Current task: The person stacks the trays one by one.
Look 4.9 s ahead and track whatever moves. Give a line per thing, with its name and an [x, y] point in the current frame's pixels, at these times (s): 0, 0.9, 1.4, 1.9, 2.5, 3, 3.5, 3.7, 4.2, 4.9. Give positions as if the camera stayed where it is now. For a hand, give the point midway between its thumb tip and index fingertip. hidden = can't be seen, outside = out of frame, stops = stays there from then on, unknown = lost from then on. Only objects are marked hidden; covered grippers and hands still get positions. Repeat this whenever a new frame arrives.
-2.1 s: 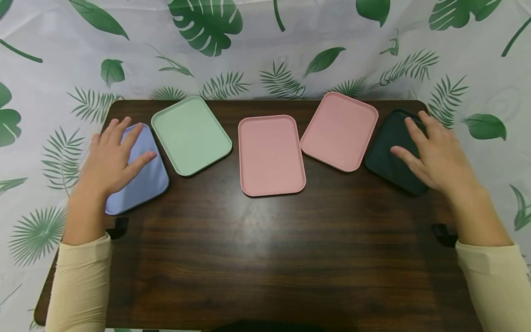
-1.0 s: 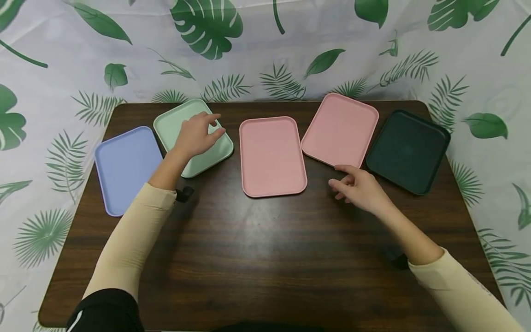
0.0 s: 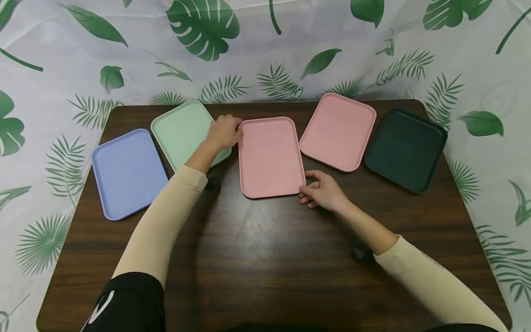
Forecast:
pink tray: [270, 157] [265, 153] [263, 148] stops
left hand: [243, 130] [237, 125] [238, 119] [239, 121] [241, 115] [241, 116] [240, 117] [240, 117] [248, 113] [290, 127]
right hand: [303, 181] [296, 179] [294, 174] [294, 174] [294, 175] [294, 175] [295, 174] [298, 176] [321, 178] [356, 172]

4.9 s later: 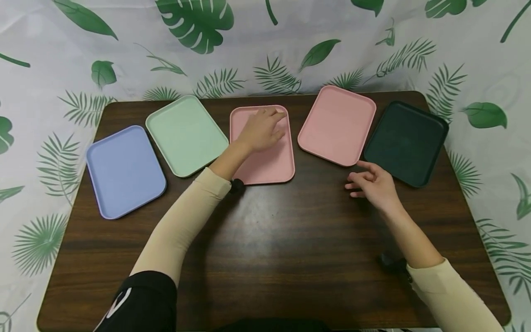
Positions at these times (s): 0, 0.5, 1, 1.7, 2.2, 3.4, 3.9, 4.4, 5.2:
pink tray: [337, 125] [337, 125] [337, 125] [338, 125] [337, 126] [330, 119] [317, 116] [299, 119] [271, 129]
left hand: [288, 122] [307, 136] [306, 138] [303, 142] [304, 142] [299, 137] [286, 138] [271, 145] [244, 159]
right hand: [355, 167] [363, 166] [360, 162] [356, 159] [354, 161] [353, 156] [344, 156] [330, 159] [306, 165]

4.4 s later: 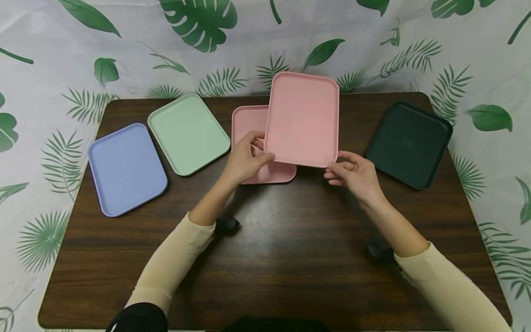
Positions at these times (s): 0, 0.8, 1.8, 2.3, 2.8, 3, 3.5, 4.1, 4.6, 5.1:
pink tray: [302, 120] [274, 129] [262, 140] stops
left hand: [273, 145] [246, 159] [237, 168] stops
right hand: [333, 160] [308, 165] [296, 171] stops

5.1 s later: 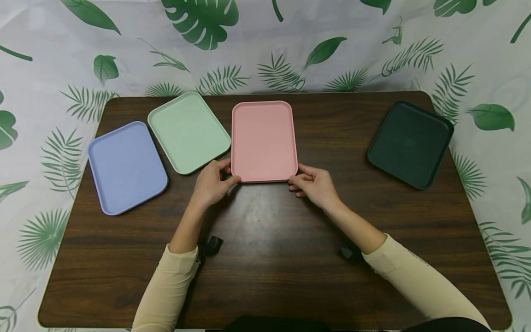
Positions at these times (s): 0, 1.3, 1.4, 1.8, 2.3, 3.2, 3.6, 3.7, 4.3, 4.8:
left hand: [240, 168] [247, 156] [256, 155] [293, 160] [332, 165] [366, 166] [376, 161] stops
right hand: [297, 171] [310, 169] [316, 169] [340, 169] [365, 176] [425, 180] [434, 179] [434, 178] [433, 180] [433, 182]

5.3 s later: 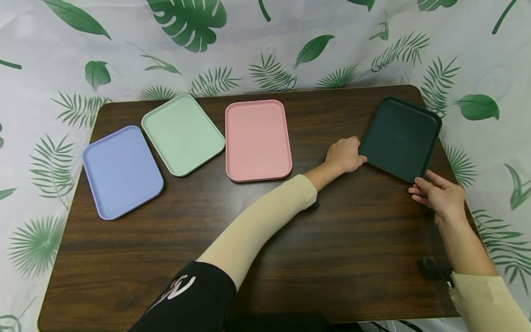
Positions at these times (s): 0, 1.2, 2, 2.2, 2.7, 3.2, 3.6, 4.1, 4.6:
dark green tray: [400, 140] [394, 128] [354, 119] [340, 119] [303, 124] [276, 132] [263, 136] [256, 137] [258, 138]
left hand: [366, 152] [357, 144] [320, 148] [307, 152] [275, 163] [250, 173] [238, 175] [231, 175] [233, 173]
right hand: [423, 175] [420, 165] [387, 157] [377, 157] [342, 159] [313, 163] [299, 164] [291, 164] [291, 163]

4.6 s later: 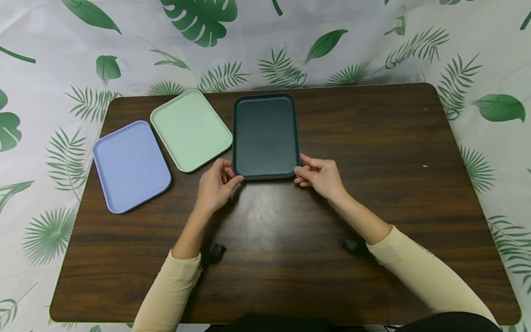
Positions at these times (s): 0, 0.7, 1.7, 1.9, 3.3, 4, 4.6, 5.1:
left hand: [240, 171] [241, 170] [240, 169] [240, 169] [186, 167] stops
right hand: [299, 162] [299, 161] [299, 162] [299, 162] [249, 136] [213, 121] [211, 131] [215, 137]

